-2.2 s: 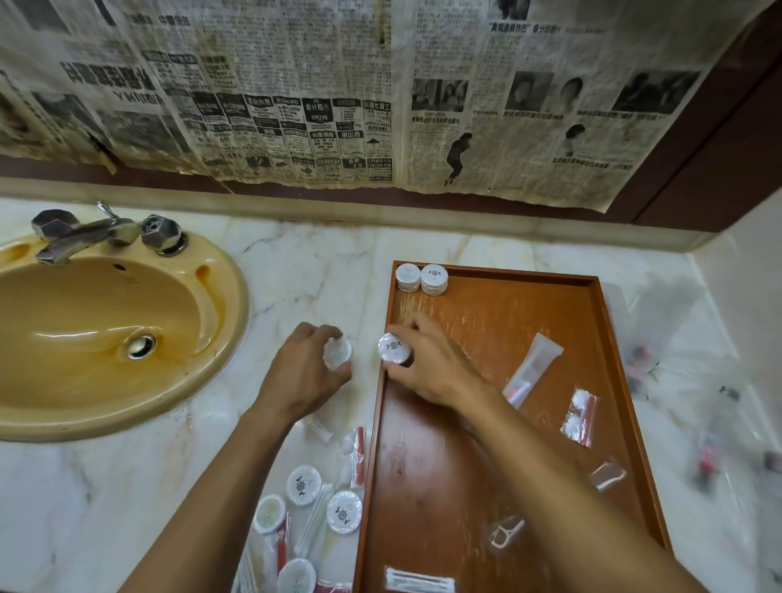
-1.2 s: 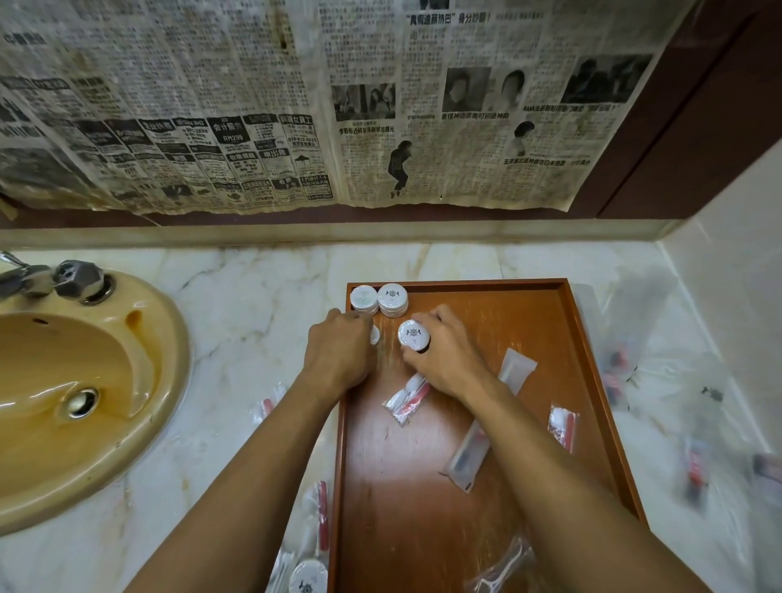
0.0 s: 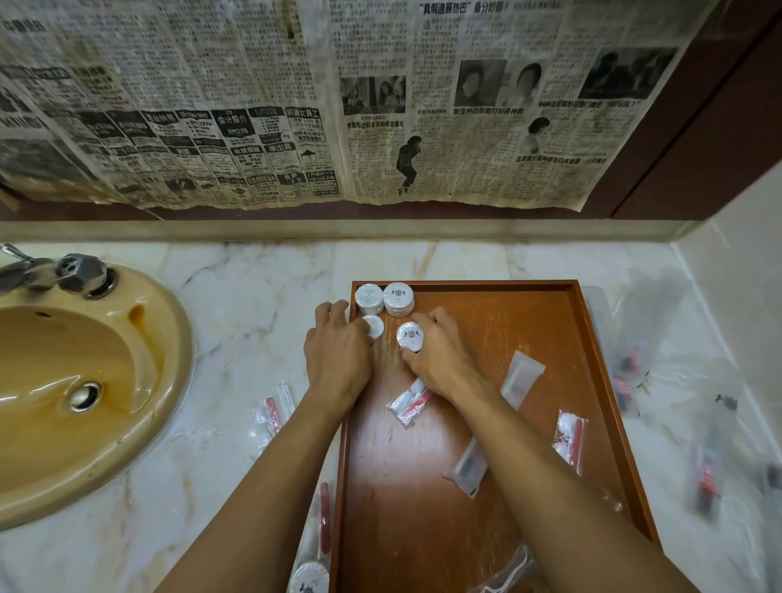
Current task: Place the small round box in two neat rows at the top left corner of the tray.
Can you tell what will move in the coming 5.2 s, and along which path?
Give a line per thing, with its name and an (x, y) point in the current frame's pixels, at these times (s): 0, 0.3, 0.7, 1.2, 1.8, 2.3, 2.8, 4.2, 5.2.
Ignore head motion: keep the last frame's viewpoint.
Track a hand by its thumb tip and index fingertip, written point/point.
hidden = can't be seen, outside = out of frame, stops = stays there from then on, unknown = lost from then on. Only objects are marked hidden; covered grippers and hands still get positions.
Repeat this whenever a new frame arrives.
small round white box with pale green label: outside outside outside outside outside outside outside (371, 332) (373, 326)
small round white box with black logo: (261, 561) (261, 561) (261, 561) (261, 561) (261, 561) (261, 561) (256, 566) (434, 356) (431, 346)
left hand: (359, 339)/(360, 331) (362, 334)/(361, 328) (364, 335)/(361, 331) (365, 335)/(360, 328) (299, 372)/(300, 366) (229, 555)/(221, 522) outside/(216, 555) (383, 337)/(358, 335) (382, 335)/(359, 334)
right hand: (403, 346)/(412, 317) (398, 341)/(410, 331) (386, 343)/(405, 328) (388, 339)/(410, 316) (376, 380)/(381, 367) (275, 558)/(268, 522) (252, 588)/(257, 548) (423, 364)/(436, 335) (420, 351)/(432, 322)

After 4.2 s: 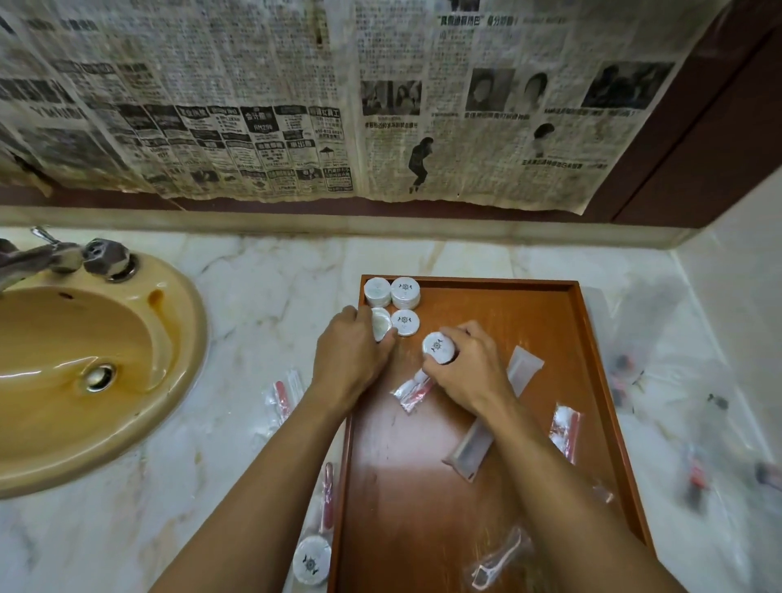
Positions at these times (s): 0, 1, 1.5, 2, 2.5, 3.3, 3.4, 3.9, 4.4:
small round white box with black logo: (437, 347) (435, 338) (435, 337) (435, 337) (417, 327) (404, 322) stops
left hand: (390, 327)/(366, 324) (389, 325)/(366, 324) (364, 336)/(362, 328) (369, 328)/(365, 323) stops
right hand: (427, 354)/(440, 327) (424, 342)/(437, 315) (423, 341)/(438, 315) (424, 342)/(437, 319) (408, 331)/(420, 323) (396, 333)/(416, 314) (394, 332)/(409, 315) (398, 332)/(415, 318) (389, 327)/(413, 314)

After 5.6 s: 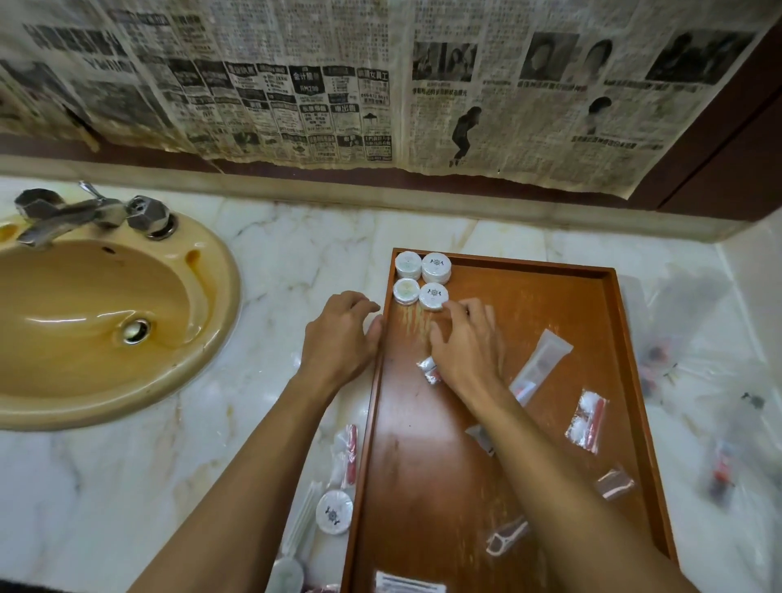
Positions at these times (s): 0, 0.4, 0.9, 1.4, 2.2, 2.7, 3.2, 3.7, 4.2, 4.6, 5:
small round white box with pale green label: (285, 577) (285, 577) (285, 578) (286, 571) (256, 476) (259, 452) (317, 397) (389, 330) (408, 290) stops
small round white box with black logo: (335, 511) (335, 511) (335, 511) (327, 517) (324, 518) (323, 515) (388, 397) (444, 344) (460, 311) (461, 306) (452, 296)
left hand: (377, 317)/(374, 308) (311, 407)/(311, 392) (298, 576)/(298, 524) outside/(296, 543) (266, 507)/(254, 464) (273, 475)/(256, 438) (332, 418)/(319, 386) (397, 345)/(389, 316) (412, 298)/(402, 281) stops
right hand: (434, 322)/(446, 308) (387, 420)/(387, 405) (382, 435)/(383, 420) (331, 523)/(325, 507) (336, 522)/(321, 496) (324, 529)/(311, 490) (372, 413)/(377, 389) (435, 335)/(437, 327) (463, 308)/(465, 302) (464, 303)/(468, 299) (460, 296)/(456, 290)

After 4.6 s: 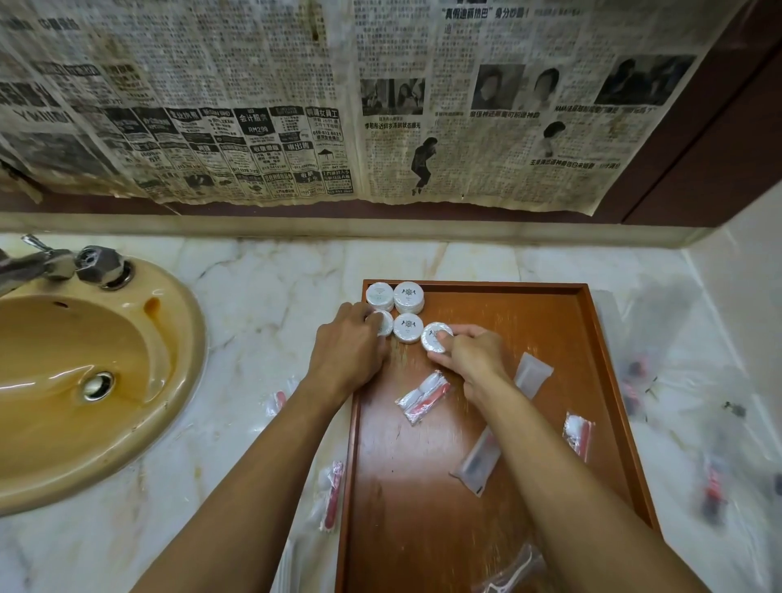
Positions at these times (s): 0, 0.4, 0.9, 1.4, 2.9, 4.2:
small round white box with black logo: (436, 337) (427, 328) (410, 325) stops
small round white box with pale green label: outside outside outside outside outside (188, 589)
left hand: (380, 333)/(375, 321) (380, 329)/(372, 320) (380, 330)/(373, 320) (379, 330)/(373, 319) (267, 480)/(268, 460) outside/(177, 576)
right hand: (439, 334)/(442, 329) (435, 326)/(430, 320) (419, 323)/(419, 320) (413, 322)/(417, 317) (386, 473)/(382, 455) (385, 482)/(383, 455)

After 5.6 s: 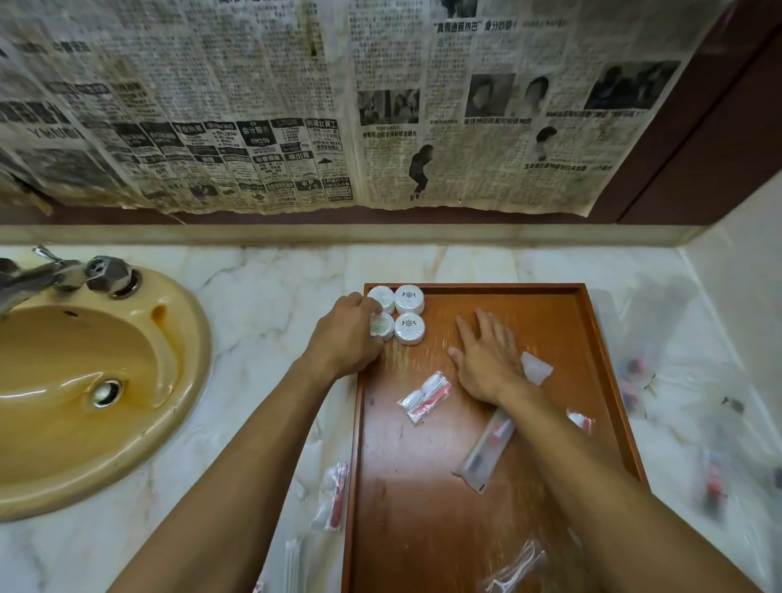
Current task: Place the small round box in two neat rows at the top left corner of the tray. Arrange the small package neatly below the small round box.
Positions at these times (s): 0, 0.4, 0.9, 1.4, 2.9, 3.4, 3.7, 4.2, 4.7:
small clear packet with red and white contents: (424, 397) (424, 397) (424, 397) (424, 397) (434, 396) (440, 393) (400, 370) (382, 369) (380, 373)
small clear packet with red and white contents: (580, 423) (580, 423) (580, 423) (580, 423) (569, 434) (563, 423) (496, 370) (416, 373) (409, 376)
left hand: (381, 334)/(378, 310) (388, 330)/(372, 309) (386, 329)/(370, 310) (388, 327)/(370, 308) (427, 398)/(419, 394) (442, 400)/(432, 406) (392, 374)/(392, 381) (370, 376)/(365, 369) (371, 382)/(373, 375)
right hand: (451, 343)/(460, 310) (451, 343)/(460, 310) (450, 343)/(460, 310) (451, 344)/(461, 310) (578, 438)/(598, 426) (567, 427)/(572, 438) (494, 380)/(502, 380) (409, 379)/(421, 379) (410, 379)/(417, 381)

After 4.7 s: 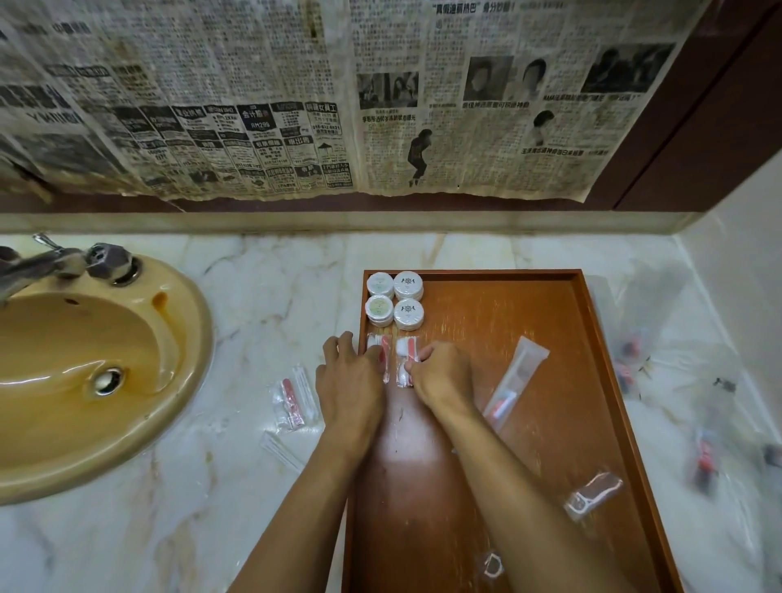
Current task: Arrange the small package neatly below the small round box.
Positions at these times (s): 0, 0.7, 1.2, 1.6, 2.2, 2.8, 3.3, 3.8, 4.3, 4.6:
small clear packet with red and white contents: (288, 403) (288, 403) (287, 403) (286, 402) (269, 402) (297, 393) (380, 400) (379, 402) (381, 415) (381, 414)
small clear packet with red and white contents: (334, 471) (334, 471) (334, 471) (334, 471) (327, 486) (353, 432) (420, 419) (412, 418) stops
left hand: (371, 365)/(373, 359) (372, 362)/(374, 351) (281, 367)/(271, 357) (287, 394)/(267, 402) (265, 391)/(256, 400) (292, 380)/(282, 388) (373, 390)/(361, 392) (369, 406)/(369, 398) (370, 416)/(367, 408) (374, 424)/(369, 389)
right hand: (410, 362)/(416, 365) (416, 359)/(423, 351) (412, 361)/(412, 343) (328, 416)/(326, 397) (344, 437)/(336, 430) (371, 402)/(366, 404) (427, 384)/(417, 388) (425, 385)/(412, 389) (413, 386)/(408, 375) (412, 420)/(407, 398)

